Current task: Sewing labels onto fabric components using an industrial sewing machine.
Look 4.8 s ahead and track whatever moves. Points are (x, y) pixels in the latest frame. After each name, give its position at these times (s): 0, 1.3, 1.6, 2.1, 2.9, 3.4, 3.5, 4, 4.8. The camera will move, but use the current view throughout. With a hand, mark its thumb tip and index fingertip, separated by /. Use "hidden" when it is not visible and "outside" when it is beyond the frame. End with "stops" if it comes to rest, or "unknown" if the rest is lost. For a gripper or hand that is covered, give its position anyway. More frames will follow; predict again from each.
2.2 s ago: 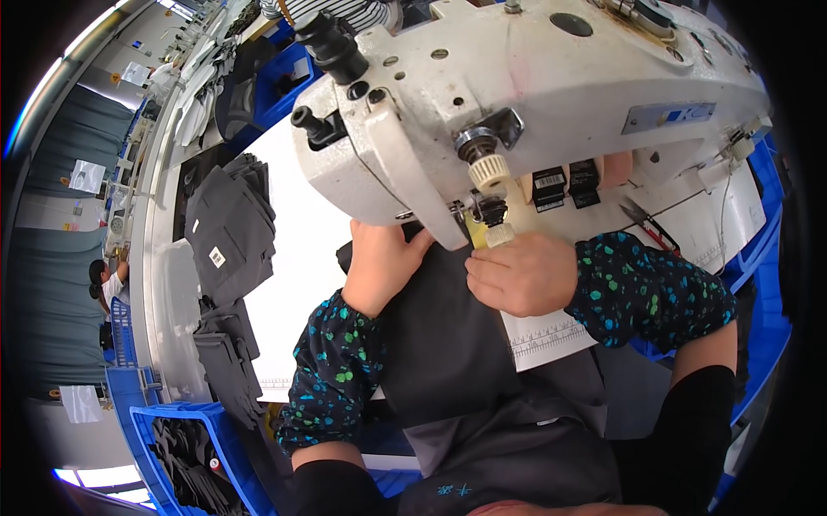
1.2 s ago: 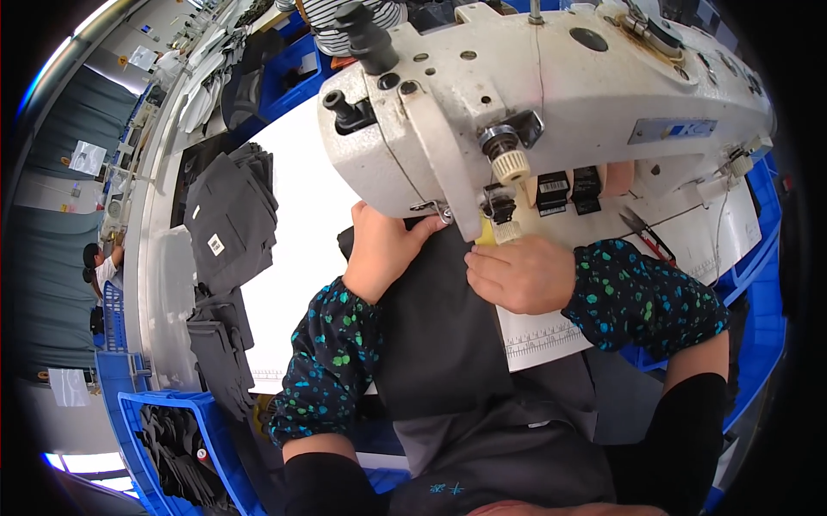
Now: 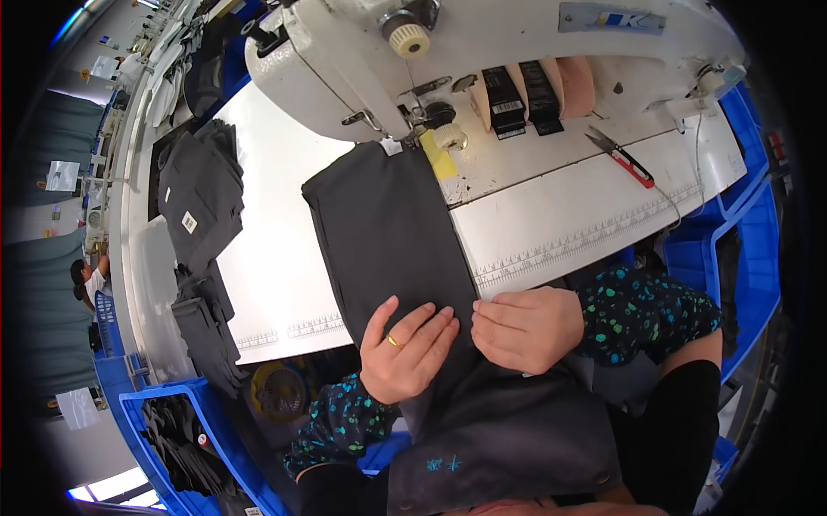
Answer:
dark gray fabric piece with white labels: (398, 264) (396, 239) (384, 219) (377, 193) (381, 201) (376, 181) (372, 182) (374, 182) (347, 241)
left hand: (443, 334)/(449, 323) (368, 165)/(365, 154) (365, 147)/(363, 133) (311, 147)/(326, 138) (387, 149)/(388, 136) (378, 109)/(377, 99) (377, 104)/(375, 93) (361, 112)/(358, 101) (394, 203)/(383, 191)
right hand: (494, 343)/(485, 329) (477, 302)/(472, 287) (464, 268)/(458, 256) (436, 218)/(440, 210) (449, 219)/(454, 203) (438, 186)/(455, 177) (438, 186)/(455, 176) (449, 198)/(448, 186) (441, 250)/(420, 229)

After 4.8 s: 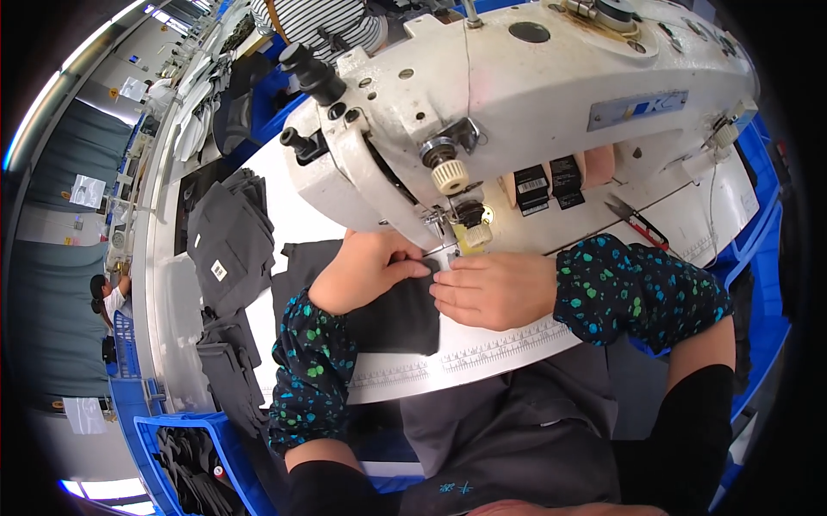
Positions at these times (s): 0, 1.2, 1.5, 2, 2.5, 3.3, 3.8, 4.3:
dark gray fabric piece with white labels: (377, 304) (395, 296) (393, 300) (391, 295) (386, 290) (369, 276) (346, 265) (345, 265)
left hand: (423, 269)/(413, 257) (433, 236)/(419, 231) (431, 235)/(417, 224) (433, 226)/(413, 206) (422, 231)/(406, 211) (444, 307)/(452, 298) (435, 261)/(439, 254) (429, 278)/(449, 260)
right hand: (466, 316)/(447, 296) (476, 303)/(469, 293) (478, 300)/(470, 287) (479, 287)/(469, 275) (478, 294)/(471, 283) (480, 309)/(484, 302) (469, 258)/(465, 251) (482, 260)/(467, 255)

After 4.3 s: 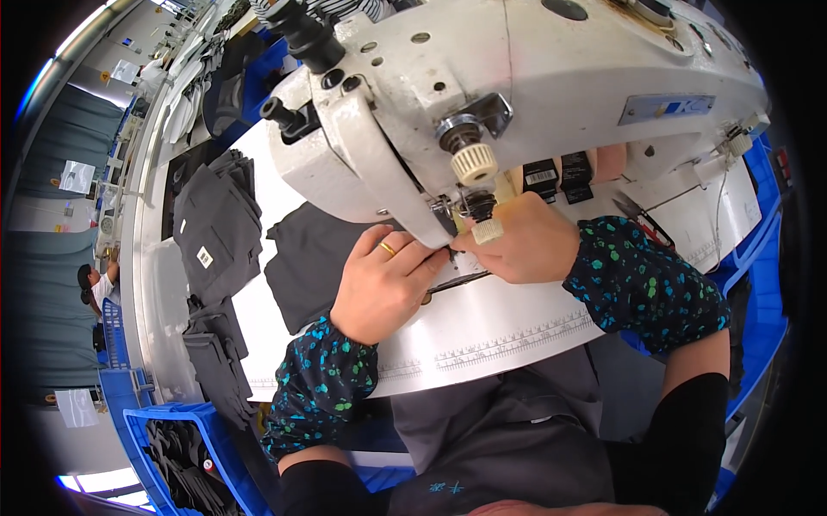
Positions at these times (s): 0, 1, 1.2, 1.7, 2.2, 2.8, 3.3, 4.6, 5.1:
dark gray fabric piece with white labels: (333, 255) (323, 244) (320, 244) (319, 240) (335, 245) (370, 317) (403, 359) (399, 371) (383, 303)
left hand: (423, 271)/(445, 252) (406, 239)/(429, 221) (408, 231)/(430, 215) (407, 234)/(415, 218) (370, 276)/(348, 279) (291, 334)/(302, 324) (395, 306)/(362, 293) (385, 301)/(387, 303) (420, 241)/(415, 231)
right hand: (480, 253)/(464, 247) (480, 236)/(491, 227) (480, 238)/(489, 226) (489, 229)/(491, 220) (460, 279)/(453, 261) (460, 318)/(421, 278) (453, 383)/(441, 339) (456, 329)/(444, 318) (468, 307)/(462, 297)

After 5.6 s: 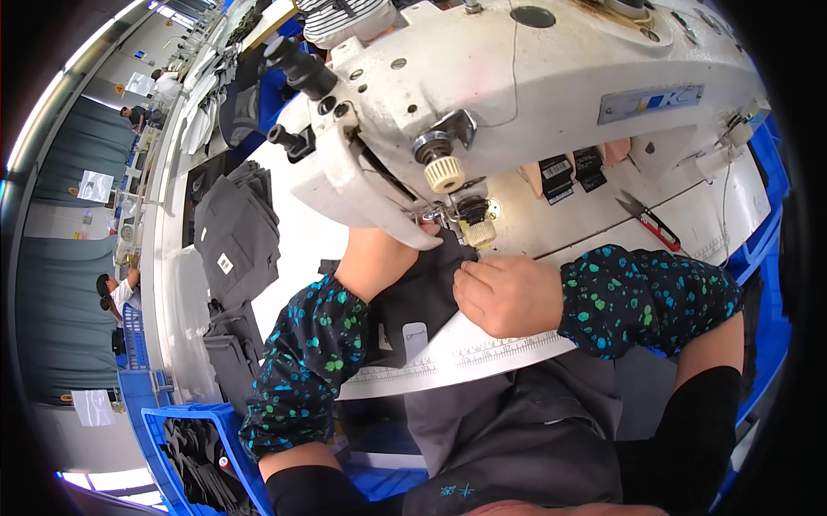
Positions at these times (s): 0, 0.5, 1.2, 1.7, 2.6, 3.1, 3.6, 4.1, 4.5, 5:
dark gray fabric piece with white labels: (411, 290) (408, 282) (370, 275) (381, 263) (340, 256) (332, 252) (352, 257) (390, 249) (275, 237) (346, 264)
left hand: (430, 229)/(417, 211) (428, 220)/(422, 202) (446, 276)/(439, 248) (436, 306)/(448, 277) (413, 239)/(415, 233) (408, 232)/(407, 229) (306, 227)/(299, 229) (333, 242)/(323, 265) (317, 276)/(299, 288) (383, 294)/(366, 289)
right hand: (481, 303)/(467, 287) (479, 288)/(470, 274) (472, 273)/(468, 267) (480, 303)/(479, 285) (455, 276)/(462, 255) (456, 282)/(455, 250) (458, 279)/(455, 249) (462, 273)/(469, 251) stops

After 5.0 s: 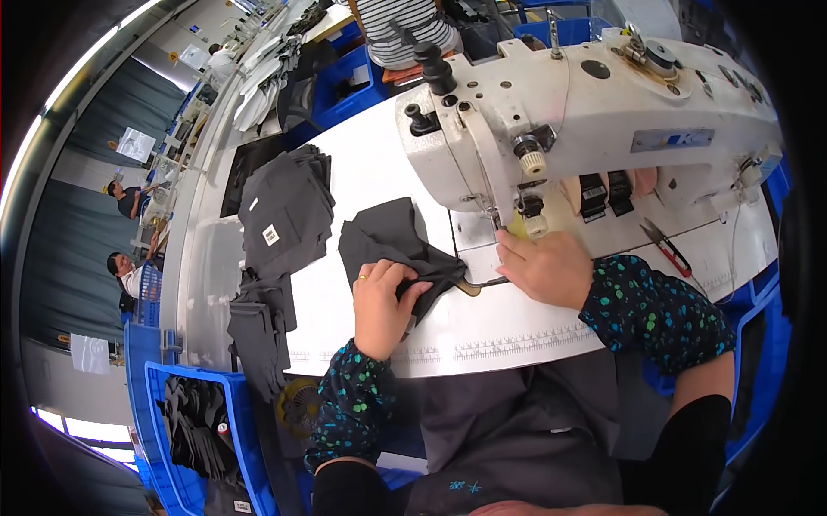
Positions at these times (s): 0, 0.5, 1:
dark gray fabric piece with white labels: (394, 252) (411, 303) (426, 313)
left hand: (424, 285)/(410, 277) (374, 304)/(370, 301) (386, 299)/(384, 302)
right hand: (504, 272)/(508, 253) (446, 310)/(456, 292) (461, 306)/(479, 295)

